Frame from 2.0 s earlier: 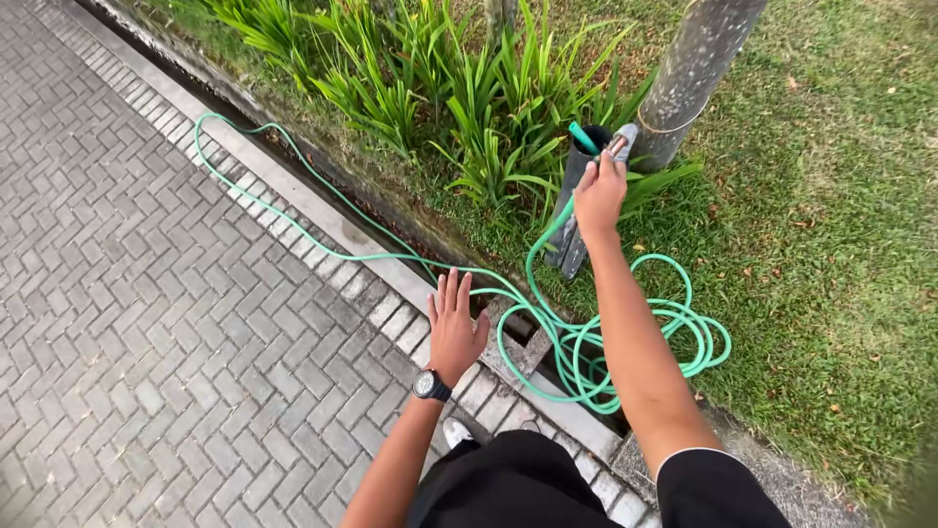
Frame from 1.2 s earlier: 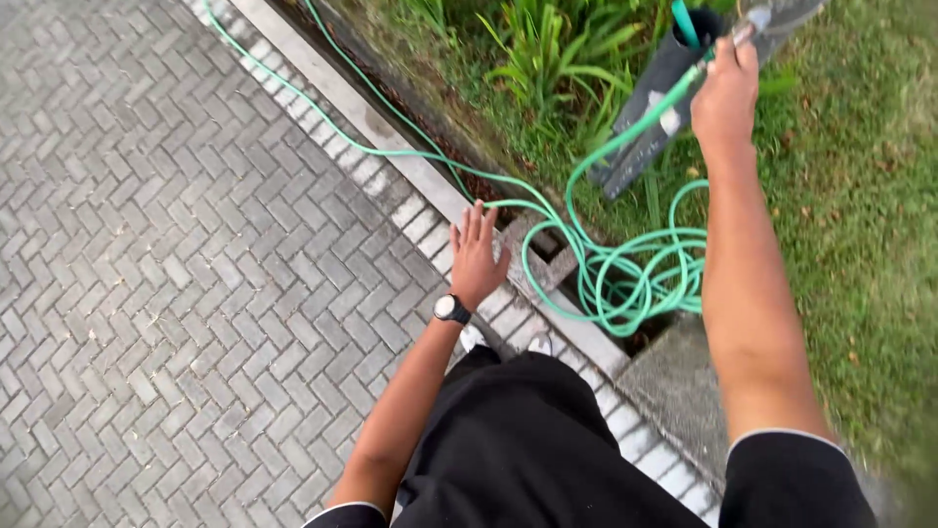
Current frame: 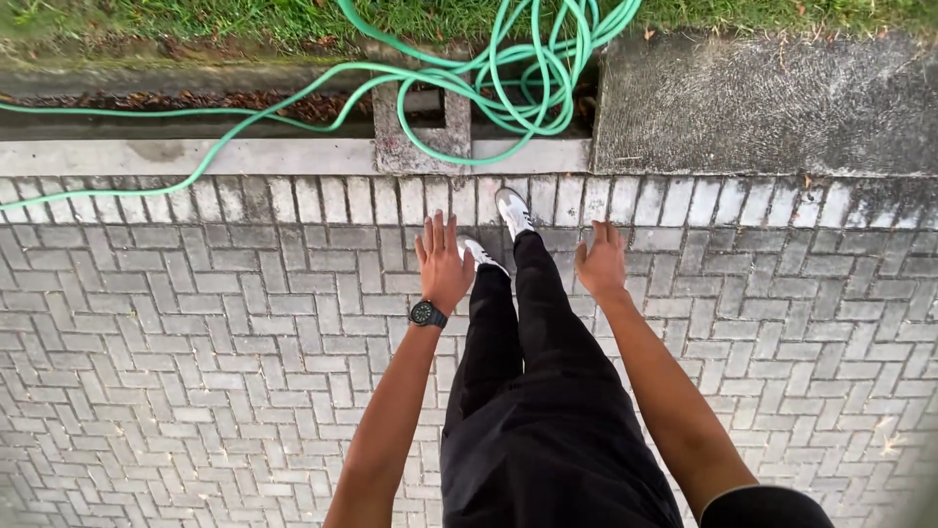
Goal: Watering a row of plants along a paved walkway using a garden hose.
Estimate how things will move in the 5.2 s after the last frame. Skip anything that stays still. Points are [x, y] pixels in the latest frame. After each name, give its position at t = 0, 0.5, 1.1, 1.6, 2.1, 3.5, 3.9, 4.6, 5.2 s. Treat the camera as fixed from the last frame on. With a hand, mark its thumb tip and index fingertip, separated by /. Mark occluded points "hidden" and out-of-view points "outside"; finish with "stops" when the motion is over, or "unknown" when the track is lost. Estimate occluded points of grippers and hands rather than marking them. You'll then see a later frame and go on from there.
green garden hose: [506, 76] [506, 76] [506, 76] [506, 79] [530, 71] outside [739, 305] outside [727, 405]
left hand: [467, 251]/[450, 216] [462, 224]/[447, 194] [470, 186]/[459, 162] [473, 183]/[465, 164] [486, 180]/[481, 162] [538, 116]/[551, 129] [564, 132]/[571, 134] [654, 283]/[651, 278] [601, 113]/[588, 73]
right hand: [582, 243]/[596, 221] [552, 206]/[560, 184] [543, 123]/[559, 119] [554, 88]/[556, 88] [590, 95]/[585, 108] [737, 192]/[749, 200] [764, 219]/[778, 222] [893, 39]/[866, 39] [702, 162]/[704, 125]

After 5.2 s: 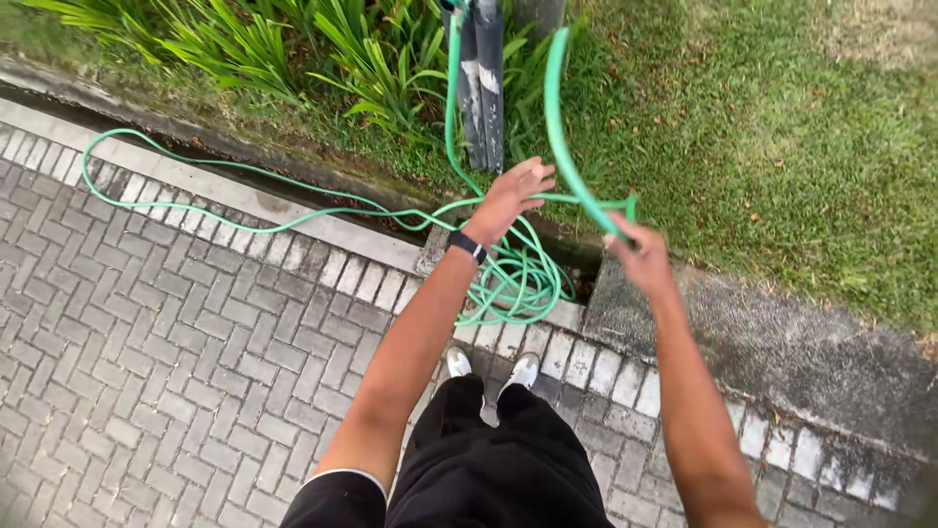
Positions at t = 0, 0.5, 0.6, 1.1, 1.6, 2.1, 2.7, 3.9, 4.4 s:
green garden hose: [516, 264] [523, 272] [523, 278] [502, 272] [461, 280] [435, 293] [405, 309] [196, 288] [188, 252]
left hand: [538, 171]/[542, 160] [532, 217]/[536, 215] [537, 231]/[541, 229] [488, 207]/[494, 206] [422, 237]/[426, 230] [306, 285]/[306, 273] [258, 295]/[264, 268] [67, 278]/[77, 255] [35, 220]/[39, 194]
right hand: [605, 239]/[608, 211] [551, 257]/[547, 235] [553, 213]/[548, 197] [554, 195]/[546, 227] [481, 211]/[484, 253] [423, 255]/[429, 289] [362, 333]/[364, 370] [153, 283]/[149, 321] [158, 222]/[150, 253]

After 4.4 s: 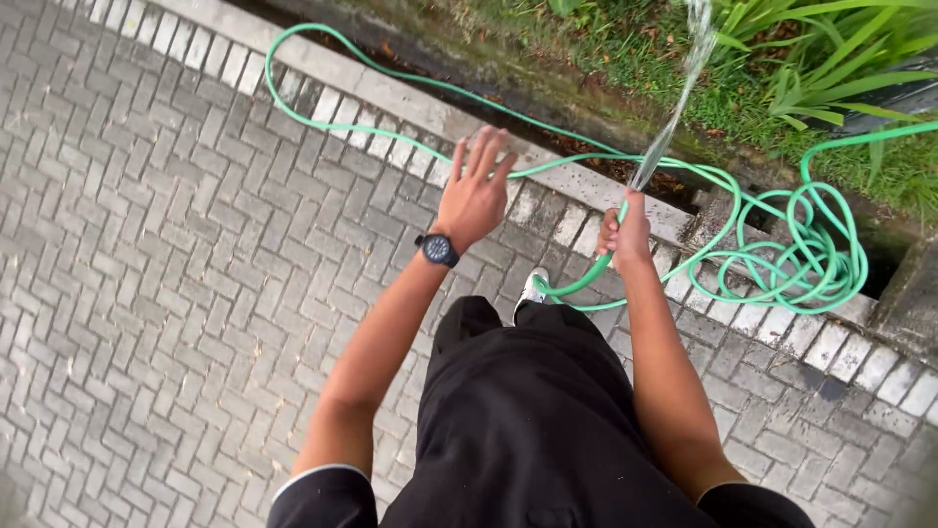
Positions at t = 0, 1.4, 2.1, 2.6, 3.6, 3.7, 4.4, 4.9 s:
green garden hose: [718, 235] [674, 182] [706, 202] [713, 177] [558, 129] [572, 135] [649, 135] [614, 127]
left hand: [500, 190]/[516, 157] [375, 163]/[377, 136] [416, 152]/[416, 118] [394, 152]/[386, 119] [327, 82]/[322, 47] [325, 78]/[320, 45] [326, 77]/[319, 44] [336, 78]/[328, 45]
right hand: [628, 189]/[618, 229] [519, 209]/[513, 242] [545, 192]/[539, 222] [564, 139]/[549, 172] [490, 70]/[470, 110] [467, 112]/[450, 146] [517, 113]/[508, 142] [490, 95]/[484, 128]

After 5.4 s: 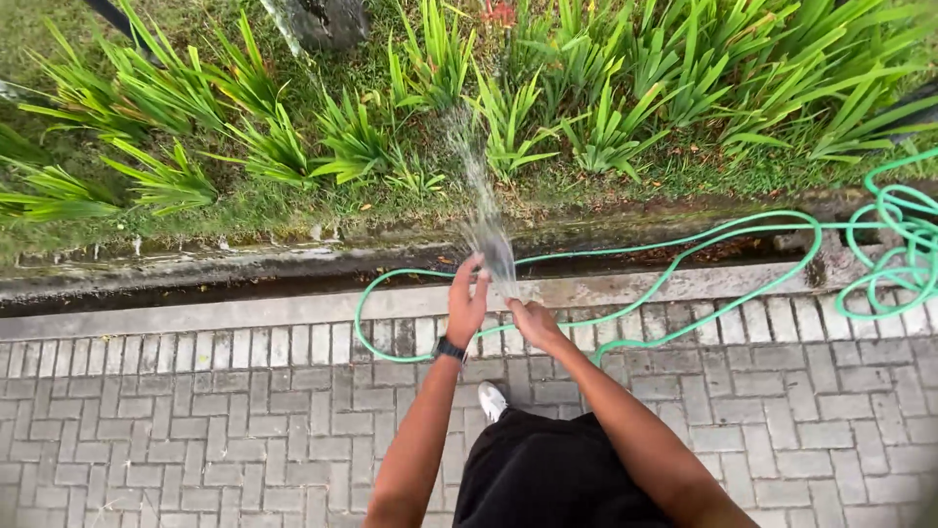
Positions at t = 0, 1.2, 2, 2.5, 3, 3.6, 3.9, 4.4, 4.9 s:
green garden hose: [682, 279] [679, 295] [665, 303] [654, 289] [658, 279] [689, 291] [692, 288] [674, 303] [635, 301]
left hand: [485, 274]/[481, 257] [423, 274]/[407, 240] [407, 302]/[384, 273] [398, 317]/[372, 289] [425, 324]/[399, 294] [470, 326]/[434, 301] [466, 338]/[424, 316] [419, 351]/[376, 336] [345, 340]/[309, 325]
right hand: [509, 300]/[524, 330] [565, 279]/[571, 295] [569, 276]/[572, 307] [572, 297]/[575, 318] [574, 316]/[577, 346] [578, 306]/[585, 336] [574, 292]/[576, 318] [543, 306]/[557, 333] [482, 295]/[495, 321]

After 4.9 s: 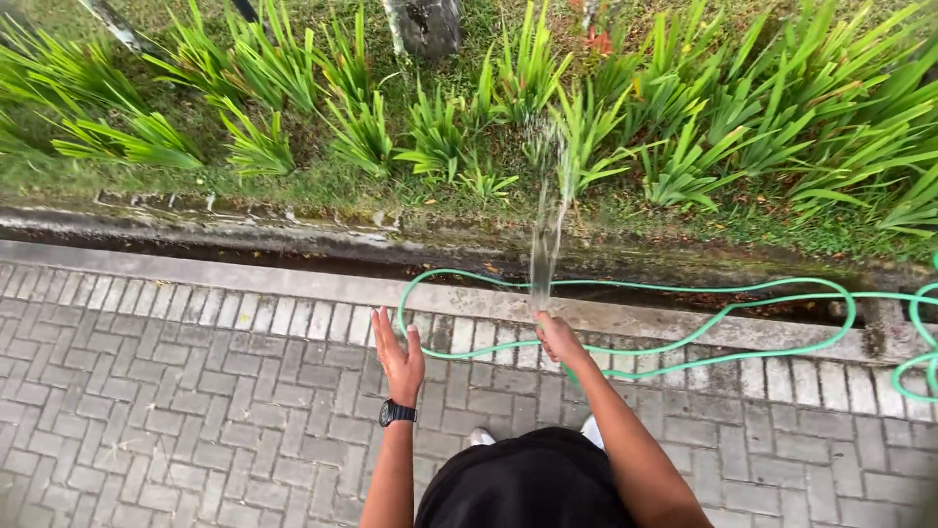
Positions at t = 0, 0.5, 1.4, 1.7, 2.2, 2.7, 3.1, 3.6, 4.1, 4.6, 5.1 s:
green garden hose: [689, 337] [615, 334] [551, 316] [526, 316] [445, 303] [475, 299] [498, 302] stops
left hand: [412, 328]/[382, 309] [334, 298]/[302, 281] [289, 280]/[262, 265] [281, 273]/[259, 257] [209, 273]/[192, 257] [215, 254]/[203, 239] [235, 229]/[227, 210] [244, 232]/[234, 211] [234, 239]/[223, 217] [232, 243]/[221, 222] [232, 244]/[223, 226]
right hand: [537, 310]/[546, 335] [425, 261]/[439, 286] [428, 255]/[434, 281] [395, 267]/[401, 298] [293, 242]/[297, 264] [425, 246]/[417, 272] [478, 252]/[466, 277] [448, 251]/[439, 275] [433, 259]/[428, 284] stops

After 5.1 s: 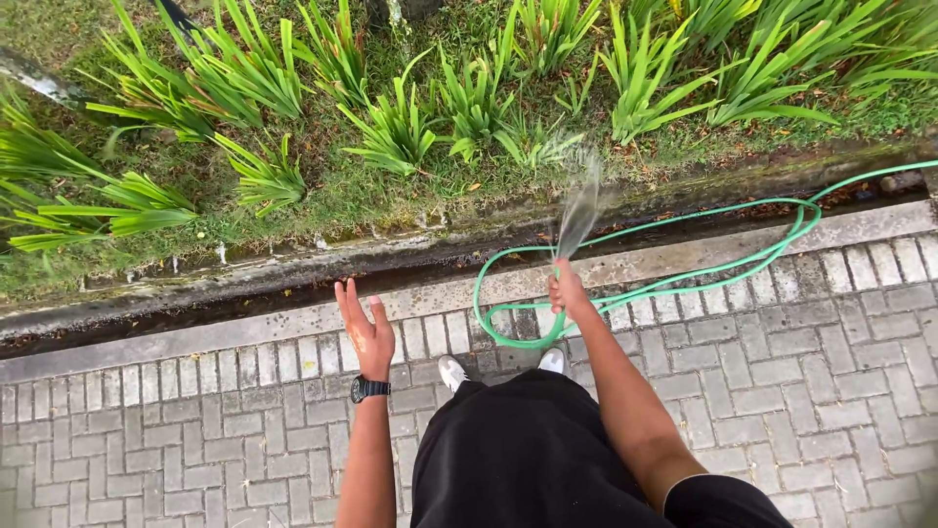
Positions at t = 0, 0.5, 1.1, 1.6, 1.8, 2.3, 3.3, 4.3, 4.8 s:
green garden hose: [660, 283] [658, 290] [640, 287] [642, 285] [649, 280] [659, 289] [679, 304] [631, 326] [564, 312]
left hand: [373, 298]/[351, 279] [380, 303]/[357, 285] [433, 271]/[411, 246] [469, 183]/[474, 169] [474, 168]/[474, 158] [452, 186]/[460, 157] [333, 269]/[310, 246] [332, 339]/[309, 317] [256, 350]/[230, 330]
right hand: [557, 260]/[559, 286] [547, 261]/[550, 288] [521, 255]/[525, 285] [470, 260]/[482, 294] [457, 258]/[481, 290] [457, 241]/[479, 273] [508, 283]/[522, 310] [458, 319]/[466, 348] [358, 322]/[377, 348]

